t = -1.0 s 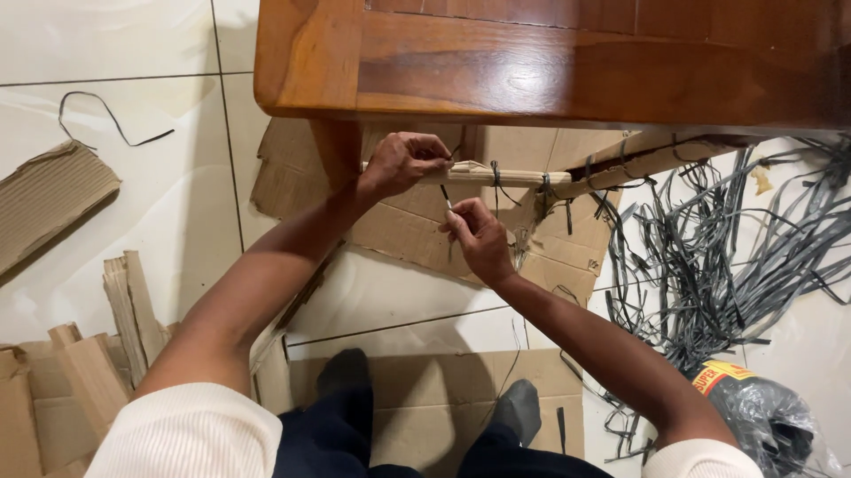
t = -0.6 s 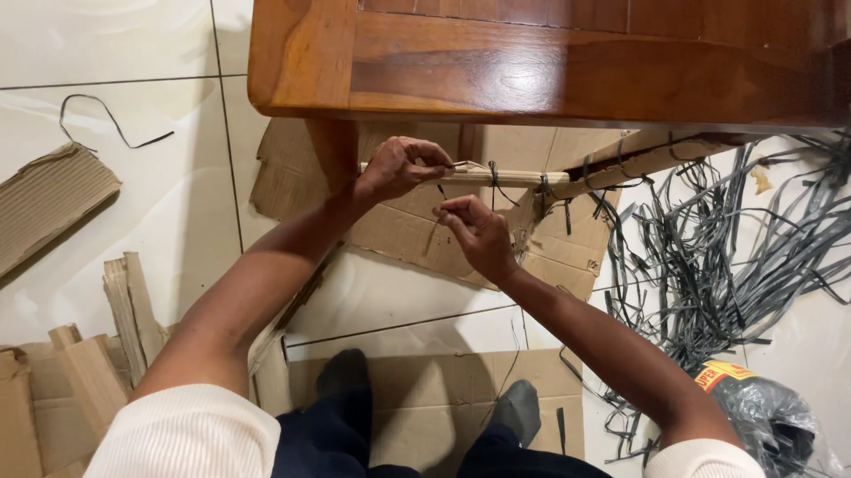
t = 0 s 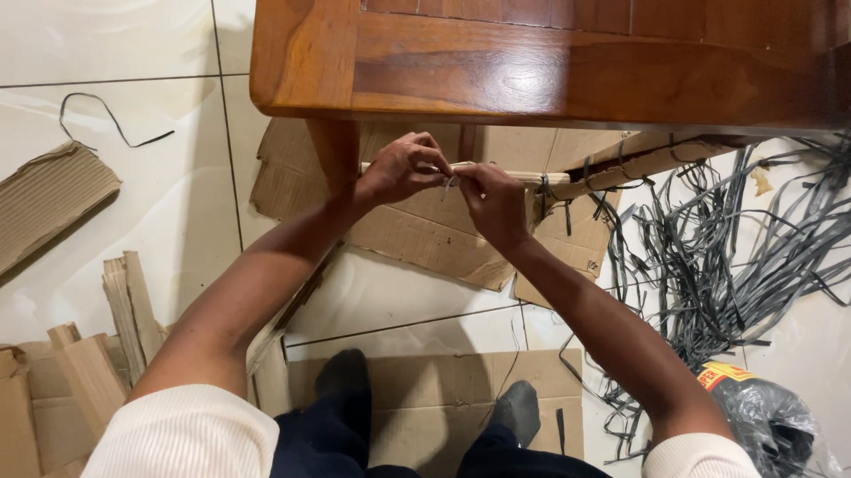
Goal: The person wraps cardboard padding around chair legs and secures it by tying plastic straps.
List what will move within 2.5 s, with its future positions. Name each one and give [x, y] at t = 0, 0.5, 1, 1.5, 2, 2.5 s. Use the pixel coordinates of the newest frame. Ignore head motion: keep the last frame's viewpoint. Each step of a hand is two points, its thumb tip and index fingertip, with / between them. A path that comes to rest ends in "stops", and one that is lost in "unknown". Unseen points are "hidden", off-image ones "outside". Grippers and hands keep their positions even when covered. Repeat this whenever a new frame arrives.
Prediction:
left hand: [447, 182]/[445, 174] [445, 173]/[446, 168] [447, 176]/[447, 167] [441, 159]/[435, 155] [433, 147]/[425, 148] [442, 160]/[440, 161]
right hand: [457, 178]/[458, 169] [452, 183]/[454, 177] [457, 170]/[452, 176] [455, 187]/[452, 190] [451, 205]/[453, 210] [457, 182]/[449, 178]

